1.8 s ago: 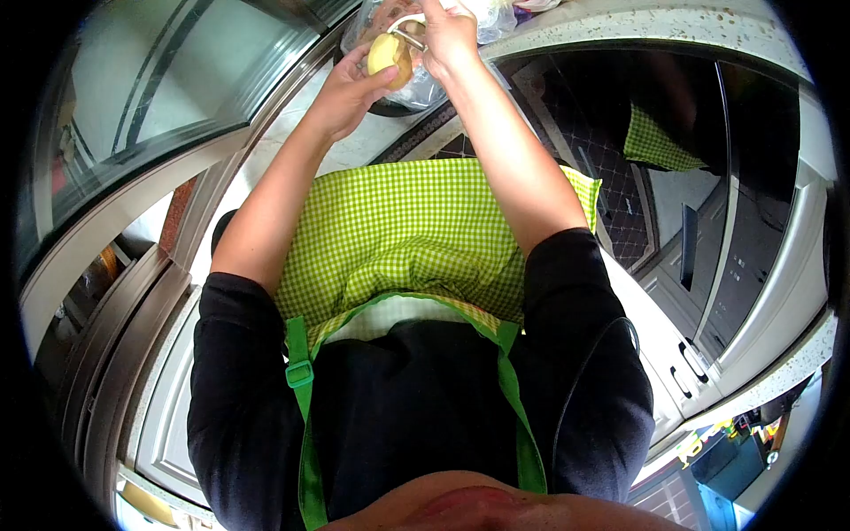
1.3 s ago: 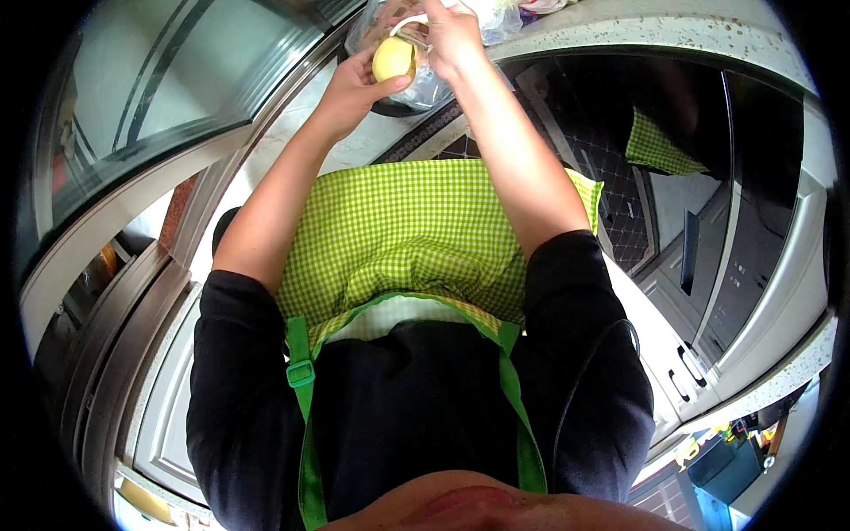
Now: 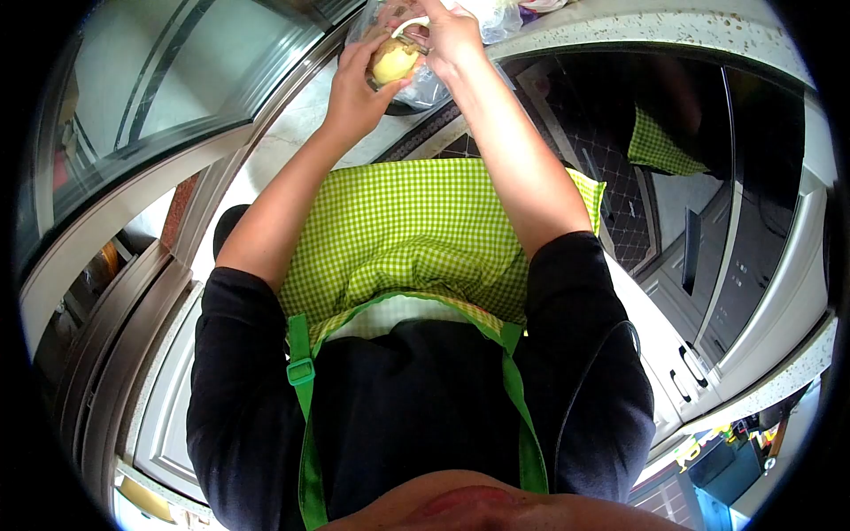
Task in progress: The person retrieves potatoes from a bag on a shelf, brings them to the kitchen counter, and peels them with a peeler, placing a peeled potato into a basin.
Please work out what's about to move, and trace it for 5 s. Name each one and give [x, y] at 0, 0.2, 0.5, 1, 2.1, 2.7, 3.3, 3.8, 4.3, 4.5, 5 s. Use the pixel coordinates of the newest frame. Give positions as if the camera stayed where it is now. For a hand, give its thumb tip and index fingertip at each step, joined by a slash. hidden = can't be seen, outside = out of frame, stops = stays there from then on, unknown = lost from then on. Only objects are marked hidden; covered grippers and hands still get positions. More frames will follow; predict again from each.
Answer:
partly peeled yellow potato: [394, 62] [392, 60] [394, 51] [383, 51] [386, 48] [404, 55] [401, 53] [403, 58] [403, 57] [397, 52] [407, 58]
white vegetable peeler: [413, 29] [416, 27] [423, 24] [420, 28] [393, 36] [426, 30] [413, 28] [422, 32] [443, 24] [412, 33] [430, 25]
left hand: [404, 81]/[387, 38] [399, 76]/[385, 34] [410, 70]/[384, 28] [383, 48]/[378, 33] [403, 63]/[379, 30] [411, 79]/[395, 34] [401, 65]/[400, 33] [406, 74]/[402, 36] [405, 76]/[401, 38] [401, 66]/[395, 36] [412, 76]/[403, 44]
right hand: outside/[412, 1] outside/[420, 3] outside/[426, 4] outside/[417, 10] [377, 8]/[385, 24] outside/[418, 0] outside/[409, 6] outside/[411, 8] outside outside/[407, 13] outside

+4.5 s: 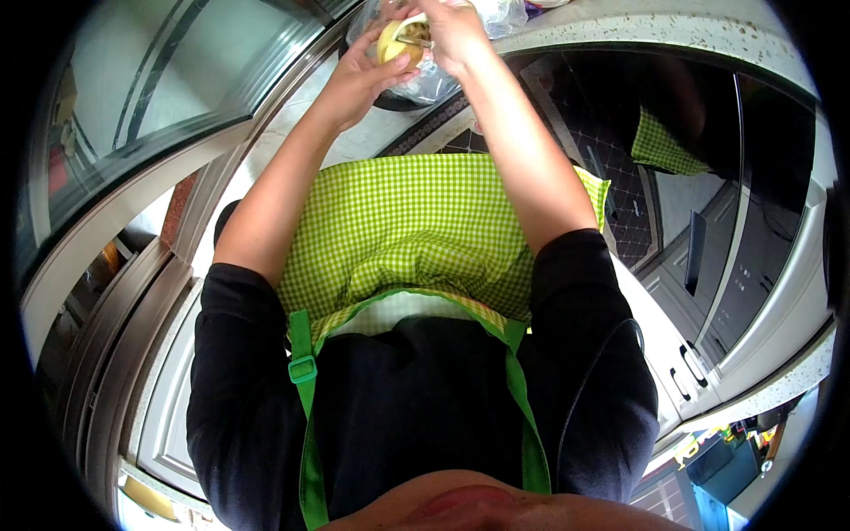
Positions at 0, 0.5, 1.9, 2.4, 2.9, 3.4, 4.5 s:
white vegetable peeler: [416, 27] [434, 19] [398, 35] [427, 29] [415, 27] [419, 31] [410, 32]
right hand: outside/[411, 7] outside outside/[391, 21] outside outside outside/[409, 5] outside/[403, 9]

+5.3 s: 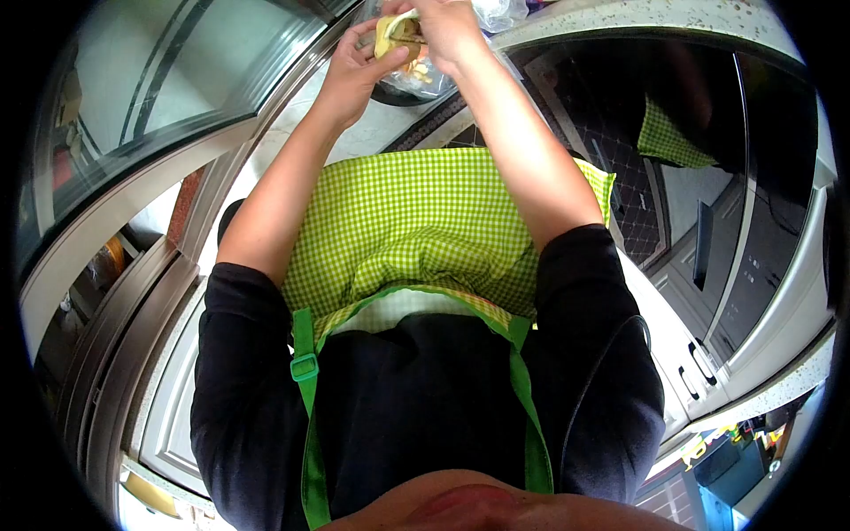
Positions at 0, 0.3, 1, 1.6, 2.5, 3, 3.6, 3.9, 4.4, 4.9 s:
white vegetable peeler: [405, 25] [424, 15] [425, 15] [416, 19] [436, 16] [434, 16] [438, 15] [415, 23] [419, 26] [433, 20]
left hand: [401, 48]/[387, 25] [411, 59]/[393, 29] [417, 70]/[395, 27] [407, 48]/[402, 23] [418, 66]/[402, 24] [418, 68]/[405, 25] [422, 70]/[407, 25] [406, 53]/[396, 24] [413, 62]/[393, 26] [421, 71]/[405, 23]
right hand: outside/[401, 6] outside outside outside outside outside outside outside outside outside

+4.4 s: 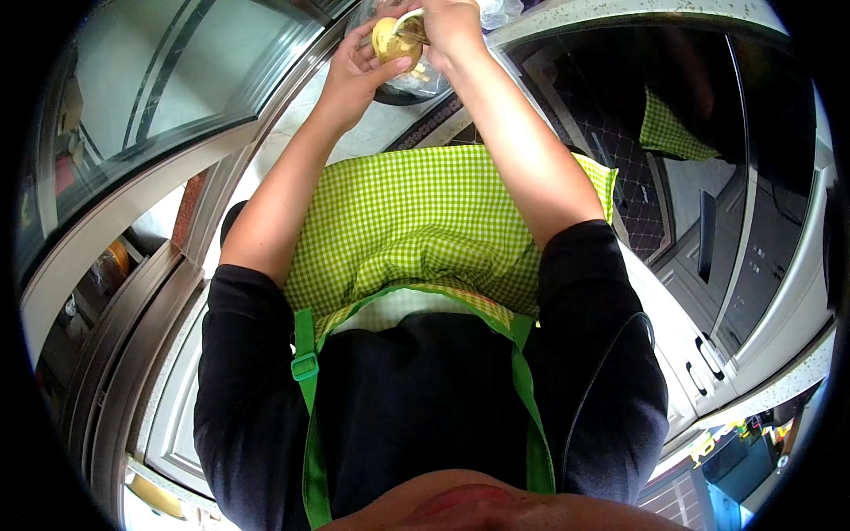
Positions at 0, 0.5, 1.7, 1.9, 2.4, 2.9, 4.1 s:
left hand: [408, 60]/[388, 25] [416, 68]/[399, 22] [407, 64]/[394, 31] [413, 72]/[398, 34] [412, 67]/[396, 32] [417, 74]/[404, 33] [387, 42]/[372, 26]
right hand: outside outside outside/[386, 13] outside/[400, 3] outside outside outside

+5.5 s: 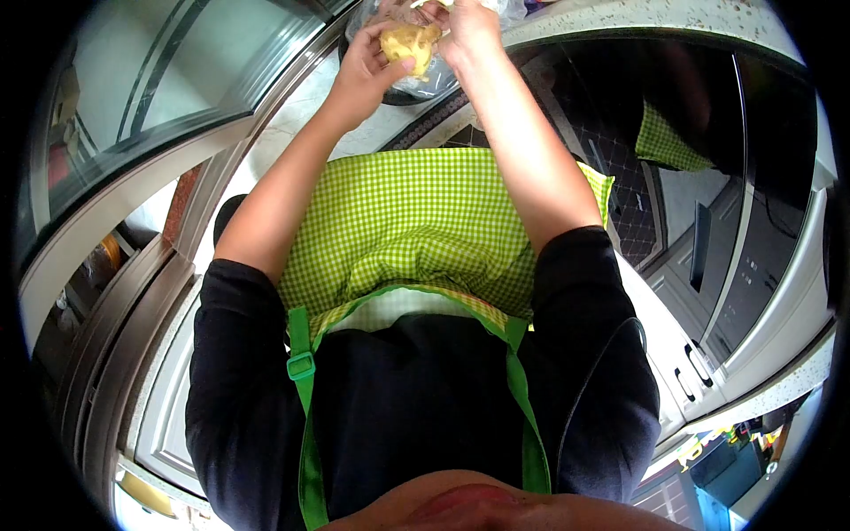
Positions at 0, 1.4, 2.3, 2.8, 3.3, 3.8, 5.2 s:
white vegetable peeler: [430, 9] [435, 16] [414, 22] [429, 16] [406, 23] [420, 14] [419, 15]
left hand: [415, 61]/[396, 27] [417, 80]/[412, 39] [411, 59]/[391, 26] [408, 74]/[413, 36] [408, 54]/[386, 26] [416, 71]/[398, 30] [420, 73]/[406, 39]

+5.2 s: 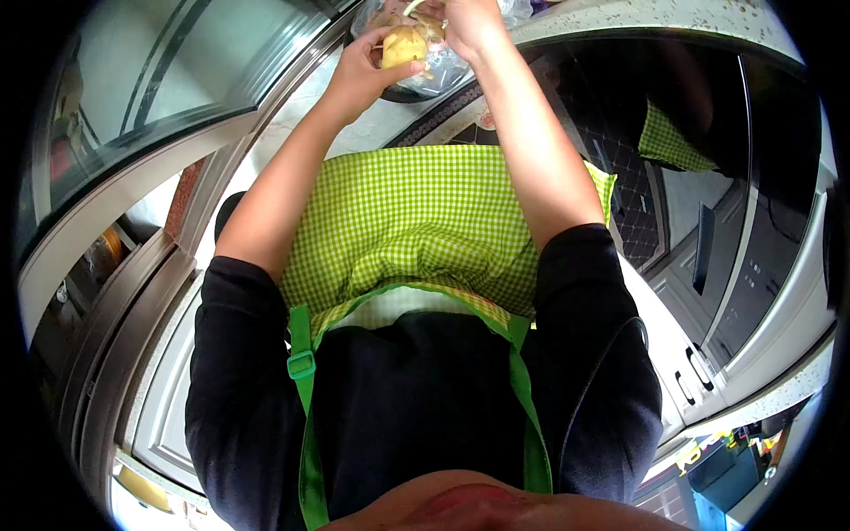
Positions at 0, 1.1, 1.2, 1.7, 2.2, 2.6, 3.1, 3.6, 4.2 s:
white vegetable peeler: [424, 11] [422, 12] [424, 11] [411, 25] [413, 21] [422, 17] stops
left hand: [424, 69]/[410, 35] [420, 57]/[401, 19] [417, 58]/[401, 26] [412, 53]/[410, 45] [419, 66]/[389, 31] [417, 65]/[395, 23] [408, 48]/[410, 36] [409, 50]/[403, 32] [408, 51]/[387, 27]
right hand: outside outside outside outside/[396, 9] outside outside outside outside outside

